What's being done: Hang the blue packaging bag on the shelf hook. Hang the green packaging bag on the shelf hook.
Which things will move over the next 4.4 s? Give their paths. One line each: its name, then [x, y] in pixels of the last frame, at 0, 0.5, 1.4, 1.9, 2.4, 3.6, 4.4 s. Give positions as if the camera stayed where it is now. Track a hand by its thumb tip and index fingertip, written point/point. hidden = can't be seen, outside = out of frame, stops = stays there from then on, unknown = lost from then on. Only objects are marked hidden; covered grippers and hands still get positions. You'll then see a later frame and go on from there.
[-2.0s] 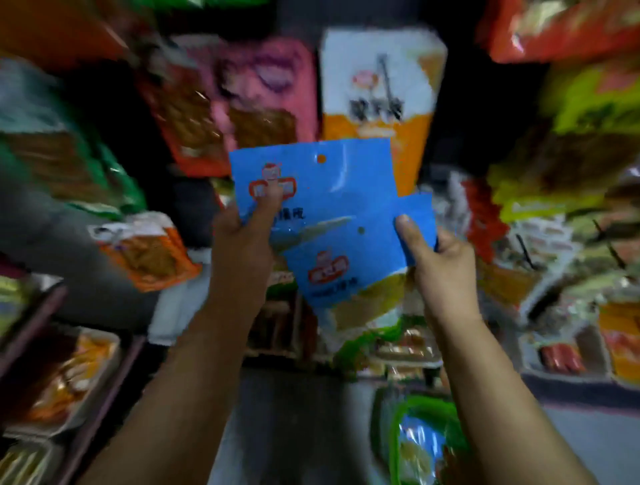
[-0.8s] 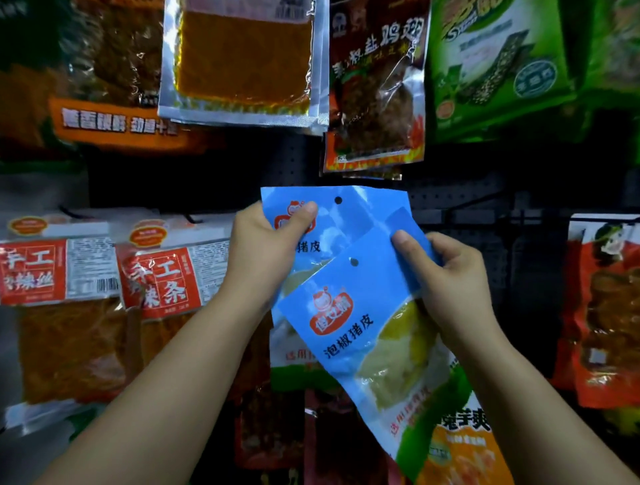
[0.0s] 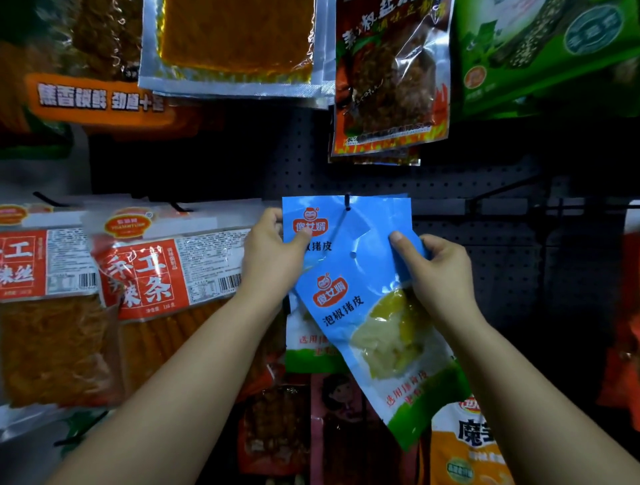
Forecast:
blue pork skin snack bag: [378, 328] [381, 319] [350, 303] [347, 302] [349, 289] [349, 276] hidden
left hand: [310, 224]/[302, 221] [309, 222]/[297, 210] [304, 202]/[307, 194] [301, 201]/[301, 198] [315, 215]/[303, 212] [312, 441]/[313, 439] outside
right hand: [394, 231]/[398, 263] [396, 229]/[415, 249] [406, 193]/[416, 204] [391, 190]/[400, 196] [391, 215]/[403, 204] [396, 436]/[414, 433] unknown

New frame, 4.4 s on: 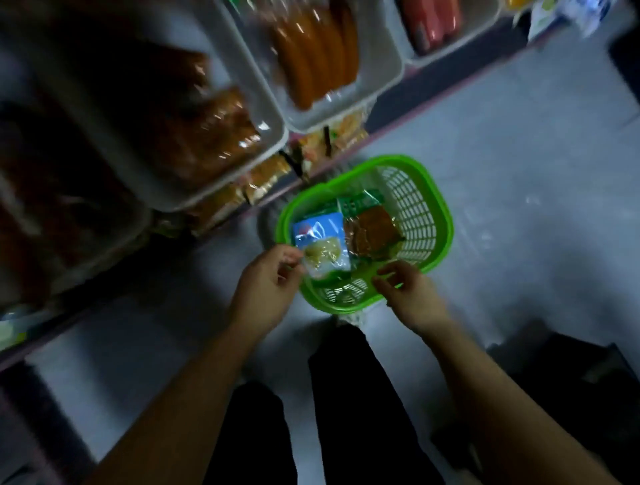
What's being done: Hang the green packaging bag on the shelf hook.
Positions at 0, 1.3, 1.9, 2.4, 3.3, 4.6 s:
blue pork skin snack bag: [322, 246] [331, 231] [318, 223] [336, 220] hidden hidden
left hand: [298, 270]/[303, 260] [331, 219]/[328, 218] [317, 209]/[313, 210] [335, 209]/[333, 216] unknown
right hand: [371, 277]/[375, 275] [374, 209]/[375, 212] [352, 234]/[368, 207] [368, 217]/[375, 213] unknown

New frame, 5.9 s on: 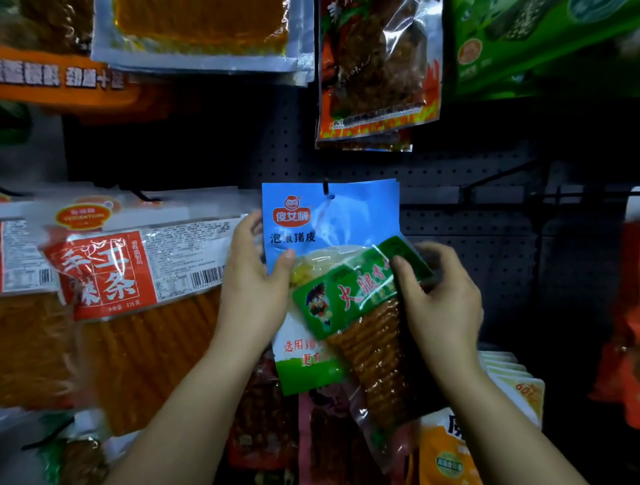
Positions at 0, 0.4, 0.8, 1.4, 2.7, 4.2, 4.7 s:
green dried tofu bag: [380, 342] [474, 349] [615, 305] outside [501, 246] [513, 222] [513, 222]
left hand: [290, 244]/[272, 209] [434, 266]/[415, 242] [531, 198]/[536, 202] [588, 87]/[580, 78] [468, 196]/[440, 202] outside outside
right hand: [396, 256]/[408, 248] [502, 259]/[499, 272] outside outside [540, 220]/[524, 230] outside unknown

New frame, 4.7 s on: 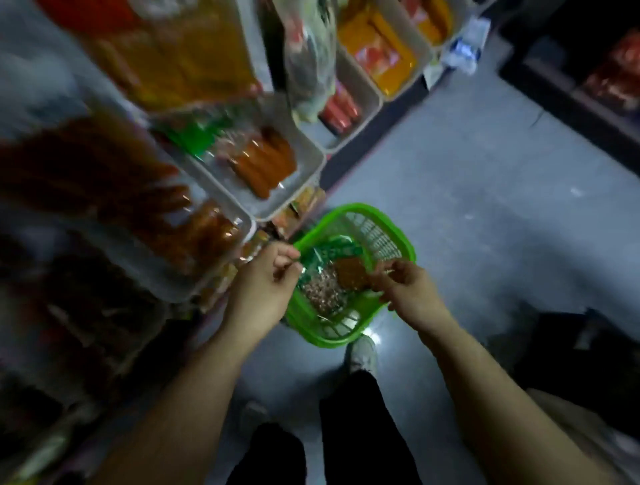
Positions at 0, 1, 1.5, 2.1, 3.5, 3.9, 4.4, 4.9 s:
left hand: [296, 266]/[299, 257] [313, 279]/[304, 281] [313, 278]/[306, 282] [323, 267]/[315, 267] unknown
right hand: [374, 277]/[373, 278] [342, 274]/[366, 254] [346, 259]/[351, 256] [346, 249]/[354, 249] unknown

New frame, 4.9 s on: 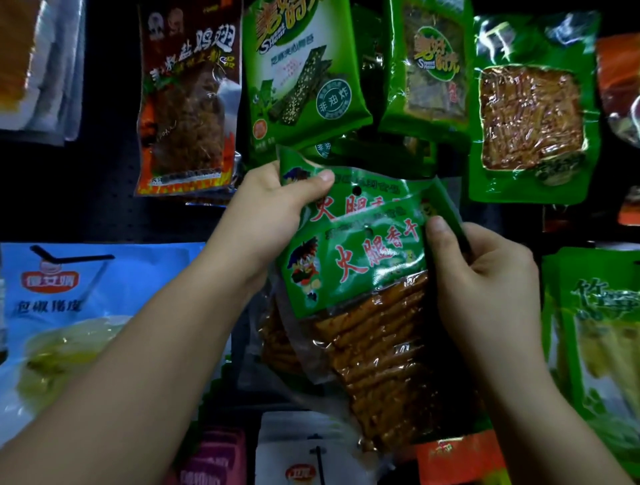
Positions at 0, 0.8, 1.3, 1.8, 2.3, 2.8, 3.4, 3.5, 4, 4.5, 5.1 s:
green dried tofu bag: [325, 228] [314, 279] [311, 285] [313, 287] hidden hidden hidden hidden hidden hidden hidden
green dried tofu bag: [378, 325] [345, 365] [334, 357] [333, 356] [335, 323] [348, 292] [335, 309] [335, 304] [312, 299] [311, 301] [334, 363]
left hand: [331, 175]/[338, 176] [298, 242]/[290, 235] [293, 258]/[288, 266] [292, 263]/[271, 247] [304, 225]/[307, 229] [333, 158]/[330, 163] [316, 209]/[311, 212] [312, 228]/[291, 215] [292, 267]/[284, 276] [288, 313]/[277, 320] outside
right hand: [432, 215]/[430, 263] [372, 280]/[376, 293] [354, 290]/[362, 293] [374, 293]/[367, 292] [388, 243]/[387, 264] [417, 189]/[416, 182] [371, 257]/[384, 238] [369, 276]/[378, 268] [346, 285]/[345, 310] [339, 335]/[347, 353] outside

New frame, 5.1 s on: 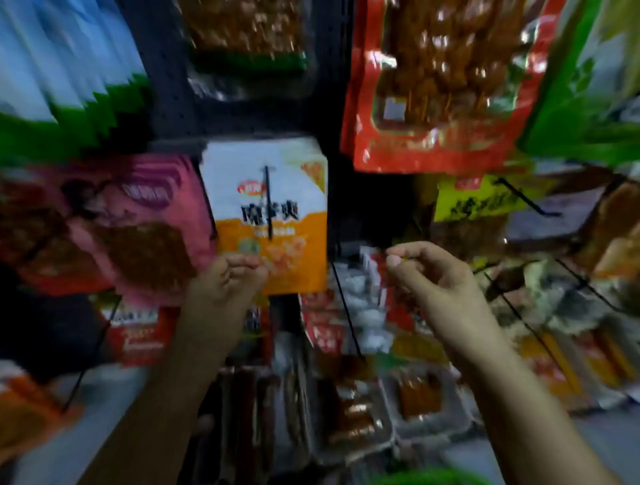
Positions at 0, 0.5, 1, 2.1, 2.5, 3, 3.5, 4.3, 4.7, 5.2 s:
green dried tofu bag: hidden outside outside outside [456, 472] [418, 385] outside hidden outside outside
green dried tofu bag: hidden outside outside outside outside [502, 356] [412, 130] outside outside outside
left hand: [263, 271]/[262, 271] [425, 478]/[427, 471] outside outside [453, 447]/[439, 443] [397, 307]/[372, 305] outside unknown
right hand: [388, 260]/[384, 263] outside outside outside outside [528, 293]/[510, 300] outside unknown

